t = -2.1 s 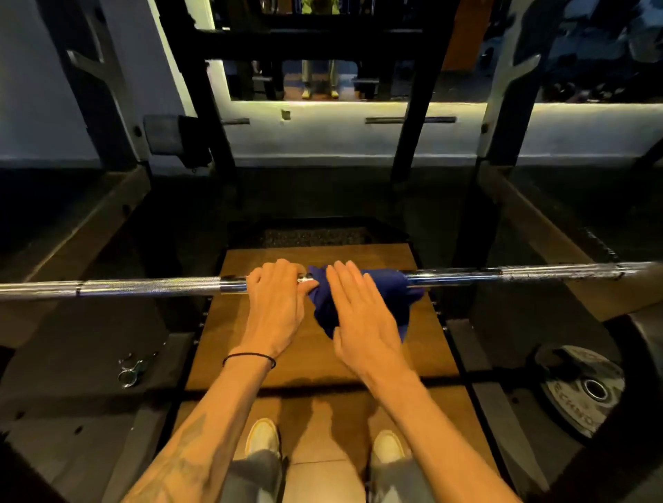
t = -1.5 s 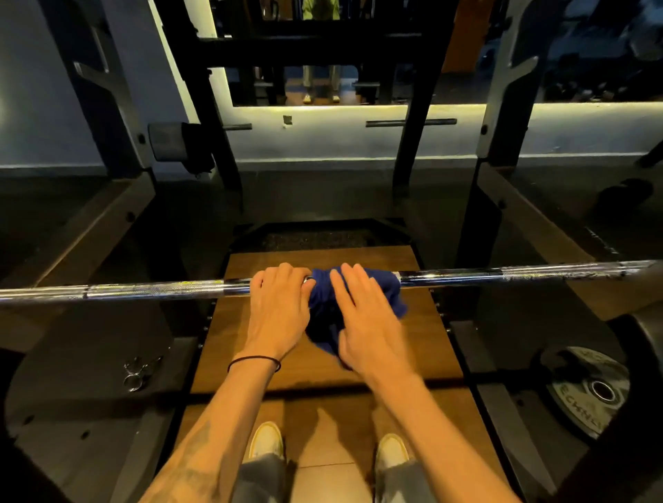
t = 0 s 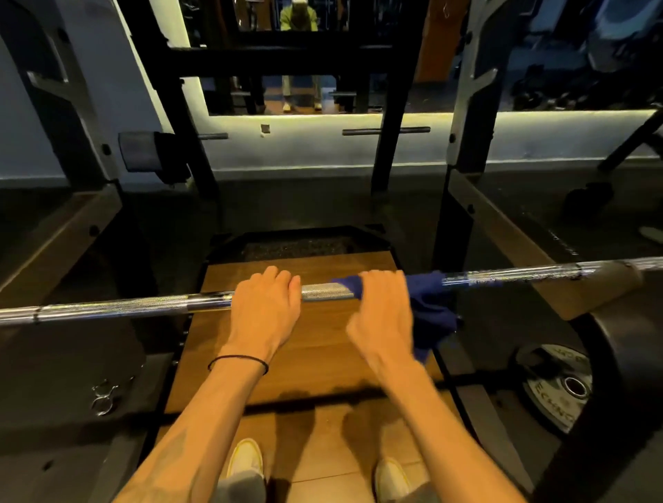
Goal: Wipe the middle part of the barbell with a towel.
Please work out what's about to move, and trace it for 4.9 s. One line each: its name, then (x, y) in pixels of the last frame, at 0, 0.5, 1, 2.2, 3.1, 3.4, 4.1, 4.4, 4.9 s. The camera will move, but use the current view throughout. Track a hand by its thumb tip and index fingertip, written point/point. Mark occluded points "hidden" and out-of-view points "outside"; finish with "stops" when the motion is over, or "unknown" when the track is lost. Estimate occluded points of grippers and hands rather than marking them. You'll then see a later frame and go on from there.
blue towel: (416, 303) (384, 311) (380, 313) (404, 306) (412, 303) (412, 312) (445, 299) (394, 314) (391, 311)
left hand: (298, 277)/(289, 292) (352, 264)/(332, 268) (348, 279)/(327, 297) (337, 272)/(331, 290) (353, 266)/(335, 296) (355, 266)/(343, 296) (360, 288)/(349, 288) (357, 287)/(348, 289) (357, 260)/(344, 280)
right hand: (365, 317)/(365, 296) (426, 309)/(424, 278) (414, 313)/(407, 271) (431, 312)/(431, 289) (375, 318)/(365, 279) (435, 306)/(442, 269) (404, 317)/(418, 267) (417, 311)/(411, 282) (384, 326)/(372, 283)

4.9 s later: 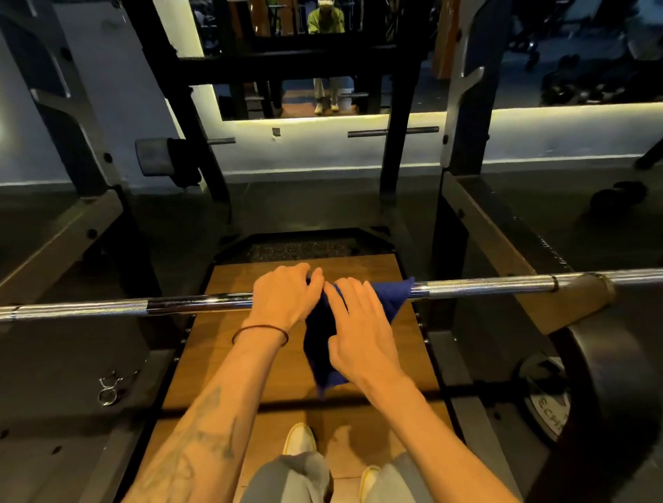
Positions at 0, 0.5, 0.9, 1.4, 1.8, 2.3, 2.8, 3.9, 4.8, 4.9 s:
blue towel: (347, 319) (409, 320) (391, 318) (407, 317) (412, 311) (356, 323) (427, 309) (501, 302) (518, 299) (493, 311)
left hand: (317, 266)/(305, 286) (333, 267)/(314, 287) (321, 297)/(323, 294) (327, 287)/(325, 294) (322, 286)/(325, 293) (343, 272)/(323, 280) (338, 279)/(329, 260) (335, 275)/(327, 299) (408, 266)/(392, 272) (403, 279)/(403, 258)
right hand: (339, 334)/(330, 290) (431, 319)/(433, 282) (320, 327)/(327, 278) (344, 334)/(348, 283) (419, 327)/(437, 275) (366, 326)/(357, 288) (357, 333)/(364, 279) (442, 320)/(448, 287) (458, 322)/(467, 278) (426, 326)/(431, 278)

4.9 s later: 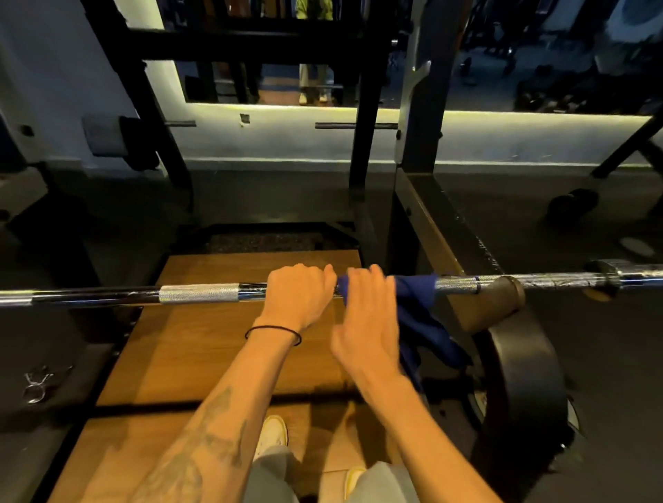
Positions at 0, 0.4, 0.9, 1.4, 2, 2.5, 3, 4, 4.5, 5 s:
blue towel: (411, 311) (393, 312) (365, 308) (378, 310) (382, 304) (344, 306) (401, 293) (377, 306) (376, 305) (388, 313)
chrome barbell: (200, 294) (199, 292) (183, 293) (163, 294) (163, 291) (164, 288) (168, 281) (162, 288) (164, 284) (167, 282)
left hand: (325, 275)/(329, 254) (331, 265)/(314, 284) (318, 265)/(298, 287) (294, 282)/(284, 291) (294, 271)/(289, 265) (306, 277)/(301, 287) (302, 257)/(296, 254) (306, 265)/(299, 283) (302, 264)/(293, 280) (299, 269)/(293, 267)
right hand: (346, 325)/(353, 275) (407, 321)/(417, 268) (353, 319)/(352, 269) (317, 325)/(321, 274) (320, 321)/(324, 275) (316, 318)/(326, 272) (344, 307)/(358, 252) (386, 318)/(400, 264) (398, 316)/(404, 265) (407, 319)/(419, 262)

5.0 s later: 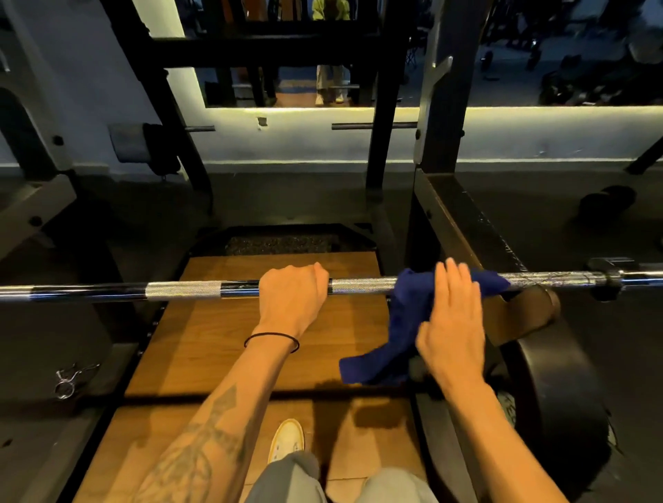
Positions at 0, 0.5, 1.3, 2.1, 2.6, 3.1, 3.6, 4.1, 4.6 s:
blue towel: (408, 322) (373, 310) (406, 323) (423, 308) (423, 315) (428, 289) (391, 333) (346, 316) (394, 321)
chrome barbell: (184, 289) (183, 292) (184, 290) (185, 287) (186, 286) (187, 285) (183, 292) (177, 301) (177, 300)
left hand: (315, 276)/(310, 273) (316, 278)/(312, 280) (319, 275)/(314, 276) (323, 267)/(312, 273) (322, 264)/(311, 272) (319, 259)/(311, 274) (320, 267)/(312, 290) (321, 301)/(316, 289) (330, 315)/(316, 284)
right hand: (428, 328)/(441, 268) (394, 345)/(379, 287) (443, 335)/(454, 272) (378, 324)/(394, 265) (381, 320)/(394, 259) (405, 305)/(417, 257) (424, 324)/(433, 269) (351, 322)/(350, 290) (410, 311)/(413, 293)

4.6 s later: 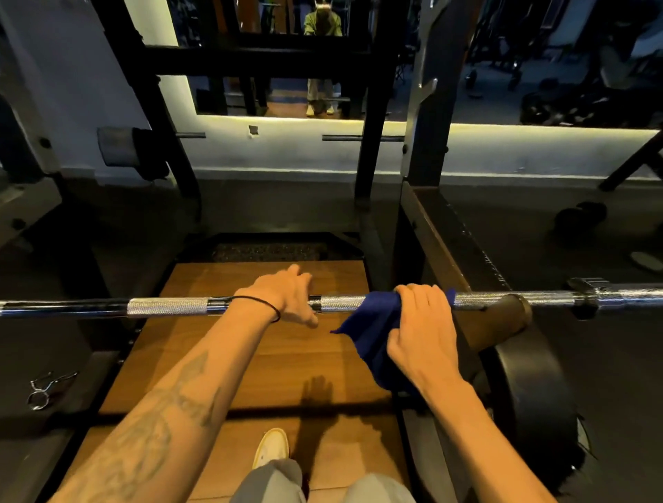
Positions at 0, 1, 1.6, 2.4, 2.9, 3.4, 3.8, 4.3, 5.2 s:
blue towel: (381, 328) (383, 332) (328, 359) (343, 338) (375, 334) (409, 330) (408, 332) (346, 323) (415, 342)
left hand: (319, 322)/(306, 292) (312, 312)/(309, 307) (318, 310)/(309, 306) (296, 294)/(287, 301) (303, 291)/(302, 307) (304, 301)/(305, 301) (304, 300)/(304, 296) (300, 294)/(302, 304) (305, 294)/(309, 295)
right hand: (396, 318)/(399, 301) (402, 307)/(397, 286) (315, 308)/(317, 303) (334, 272)/(341, 271) (313, 295)/(319, 288) (337, 295)/(343, 290) (430, 293)/(432, 291) (371, 311)/(379, 280) (336, 301)/(348, 282)

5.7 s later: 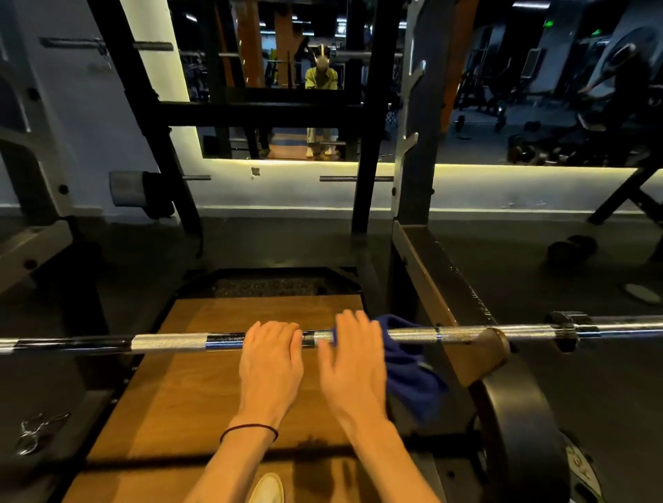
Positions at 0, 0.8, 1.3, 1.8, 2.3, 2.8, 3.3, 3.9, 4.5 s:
blue towel: (400, 363) (380, 338) (347, 338) (352, 357) (360, 382) (410, 370) (420, 359) (383, 369) (414, 346)
chrome barbell: (170, 342) (169, 343) (170, 342) (169, 342) (169, 343) (169, 346) (176, 345) (182, 344) (190, 342)
left hand: (299, 333)/(302, 332) (301, 345)/(296, 330) (300, 343)/(298, 330) (317, 305)/(297, 330) (325, 329)/(327, 299) (333, 325)/(328, 346) (332, 323)/(330, 344) (335, 323)/(329, 336) (385, 311)/(367, 330)
right hand: (325, 339)/(339, 319) (399, 340)/(412, 318) (367, 340)/(377, 322) (382, 349)/(392, 324) (351, 359)/(355, 323) (343, 353)/(350, 327) (359, 352)/(362, 324) (385, 367)/(390, 325) (438, 286)/(426, 283)

